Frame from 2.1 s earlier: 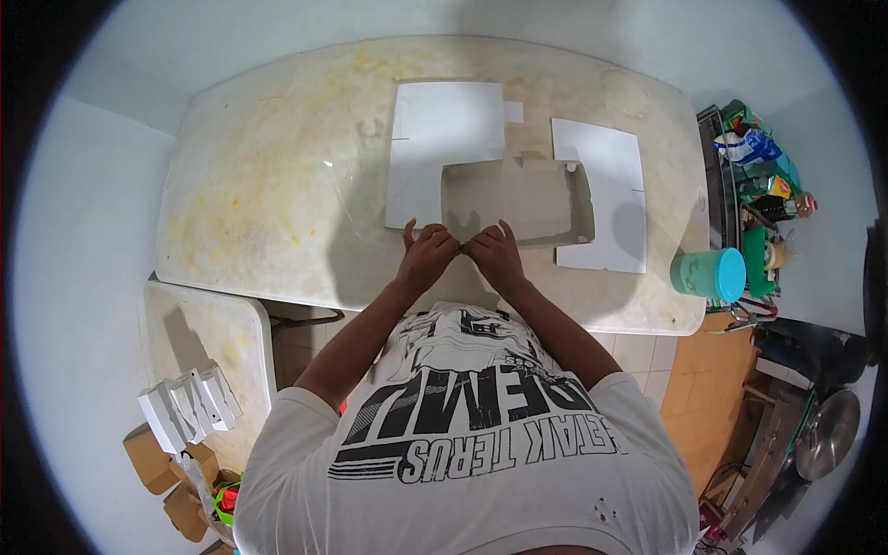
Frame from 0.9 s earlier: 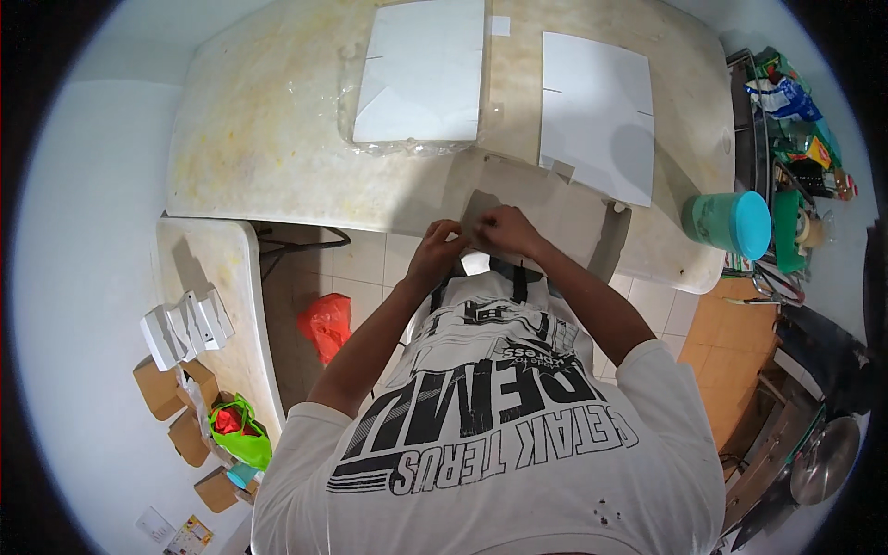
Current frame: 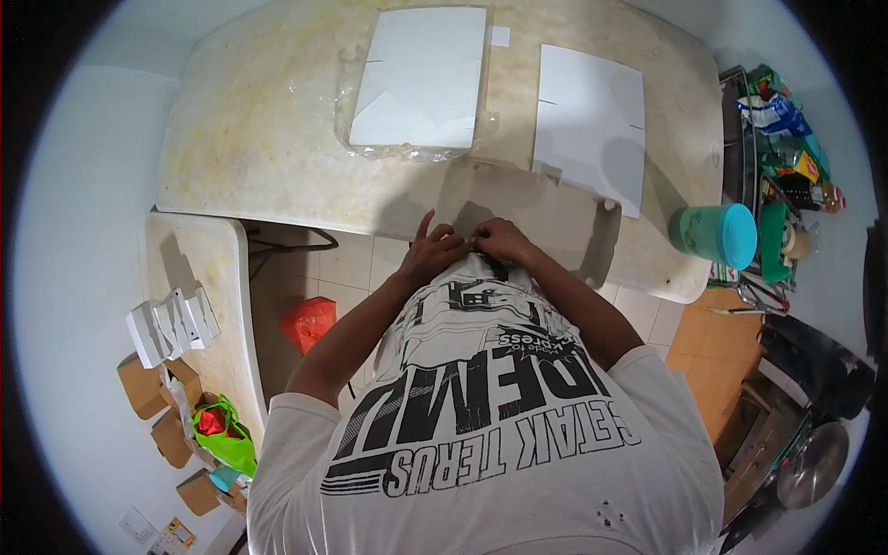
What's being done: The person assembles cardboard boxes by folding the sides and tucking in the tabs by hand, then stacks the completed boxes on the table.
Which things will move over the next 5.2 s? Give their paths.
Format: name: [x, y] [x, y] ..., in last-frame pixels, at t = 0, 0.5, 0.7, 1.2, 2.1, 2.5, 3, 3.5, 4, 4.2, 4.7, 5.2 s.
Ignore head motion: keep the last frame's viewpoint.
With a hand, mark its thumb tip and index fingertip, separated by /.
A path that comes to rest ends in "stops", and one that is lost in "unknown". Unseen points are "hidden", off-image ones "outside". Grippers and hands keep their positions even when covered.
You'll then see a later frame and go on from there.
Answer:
folding cardboard box, white outside and grey-brown inside: [533, 222] [535, 225] [538, 227] [541, 224] [540, 221] [568, 194] [559, 192] [555, 220] [569, 207] [569, 203] [526, 194] [520, 198]
left hand: [456, 256]/[466, 247] [460, 260]/[473, 251] [462, 263]/[476, 250] [469, 260]/[478, 253] [513, 196]/[518, 183] [513, 167]/[513, 162] [503, 192]/[498, 188] [509, 196]/[509, 205] [517, 205]/[515, 213] [511, 195]/[501, 192] [479, 158]/[484, 156] [481, 166]/[492, 172]
right hand: [471, 242]/[476, 238] [475, 242]/[476, 236] [475, 246]/[475, 241] [485, 242]/[484, 237] [562, 179]/[568, 161] [558, 165]/[557, 163] [531, 176]/[535, 168] [527, 205]/[523, 202] [531, 191]/[531, 188] [529, 190]/[529, 188] [512, 186]/[514, 182] [561, 172]/[555, 172]

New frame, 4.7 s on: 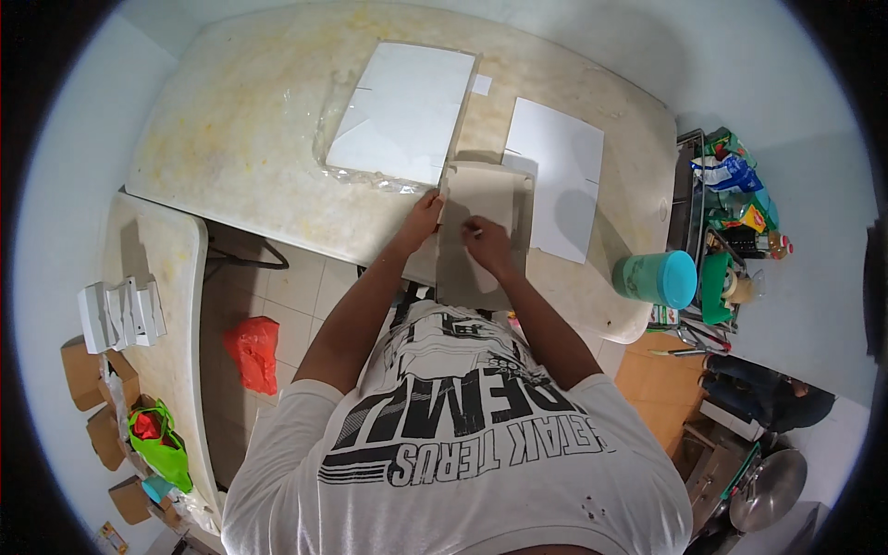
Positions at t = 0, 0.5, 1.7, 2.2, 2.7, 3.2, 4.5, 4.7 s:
folding cardboard box, white outside and grey-brown inside: [483, 233] [478, 236] [485, 224] [495, 251] [499, 248] [505, 229] [485, 240] [482, 247]
left hand: [444, 193]/[449, 193] [447, 201]/[454, 208] [479, 235]/[494, 208] [490, 241]/[494, 236] [478, 208]/[496, 206] [466, 215]/[469, 198] [429, 241]/[429, 232] [428, 236]/[426, 233]
right hand: [472, 223]/[474, 220] [520, 215]/[513, 216] [537, 195]/[513, 215] [529, 250]/[525, 248] [543, 235]/[541, 235] [579, 208]/[589, 199] [450, 212]/[459, 210] [450, 236]/[459, 230]

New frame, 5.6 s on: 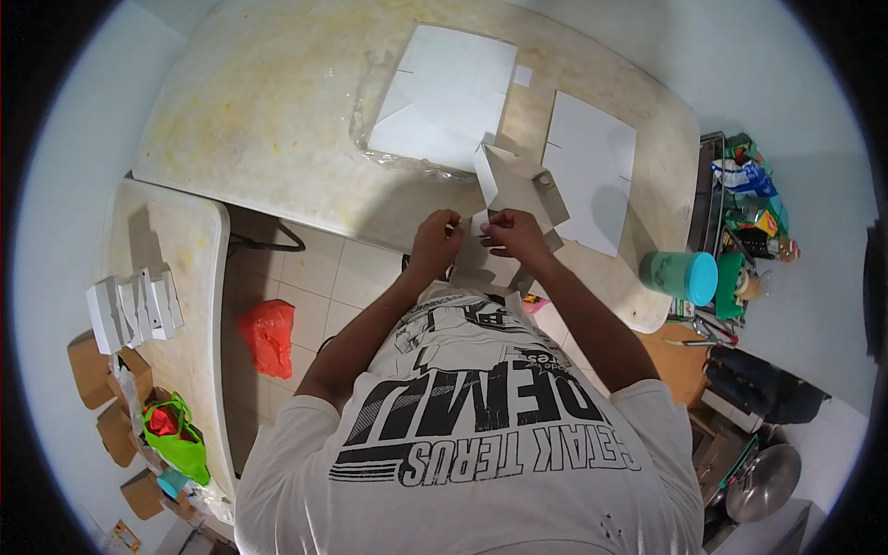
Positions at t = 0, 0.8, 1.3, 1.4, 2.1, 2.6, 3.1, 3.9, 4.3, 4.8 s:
folding cardboard box, white outside and grey-brown inside: [509, 222] [502, 230] [494, 237] [489, 237] [494, 234] [511, 235] [523, 235] [523, 228] [508, 221] [490, 230]
left hand: [462, 226]/[458, 220] [460, 242]/[455, 247] [447, 250]/[442, 255] [443, 249]/[440, 256] [446, 248]/[447, 248] [463, 247]/[461, 245] [468, 237]/[469, 238] [472, 225]/[467, 222] [466, 219]/[461, 214] [456, 229]/[446, 232]
right hand: [485, 224]/[487, 223] [471, 243]/[469, 244] [460, 251]/[459, 255] [457, 252]/[456, 256] [463, 251]/[465, 249] [481, 248]/[482, 247] [480, 250]/[480, 252] [472, 238]/[475, 239] [471, 225]/[471, 221] [457, 231]/[453, 235]

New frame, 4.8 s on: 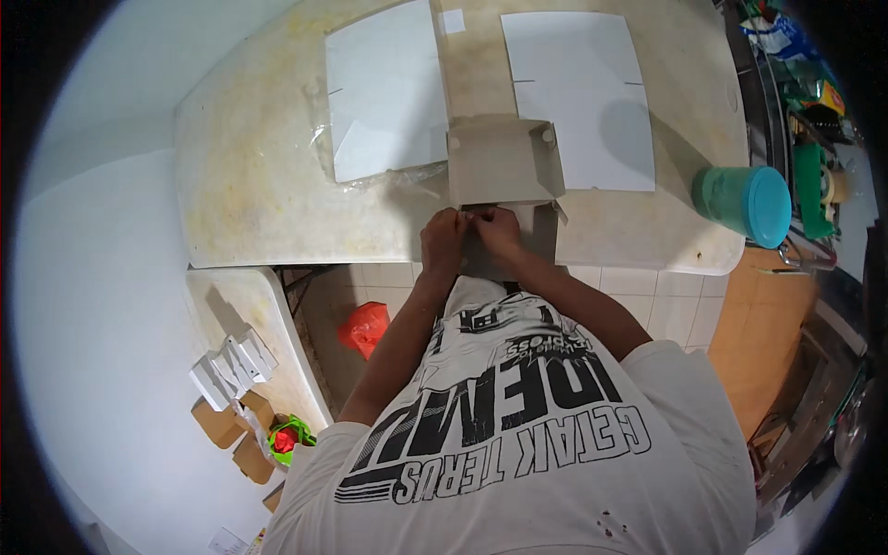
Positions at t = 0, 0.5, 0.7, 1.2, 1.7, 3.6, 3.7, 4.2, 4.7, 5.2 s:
left hand: [464, 215]/[456, 220] [462, 211]/[455, 217] [460, 210]/[453, 217] [538, 221]/[525, 214] [530, 219]/[535, 222] [525, 194]/[522, 193] [526, 199]/[524, 196] [528, 219]/[532, 218] stops
right hand: [471, 213]/[471, 216] [482, 239]/[485, 236] [541, 235]/[550, 225] [551, 208]/[553, 204] [549, 216]/[548, 214] [541, 239]/[550, 220] [545, 232]/[549, 226] [547, 220]/[540, 225] [540, 224]/[538, 228] [543, 217]/[540, 231]

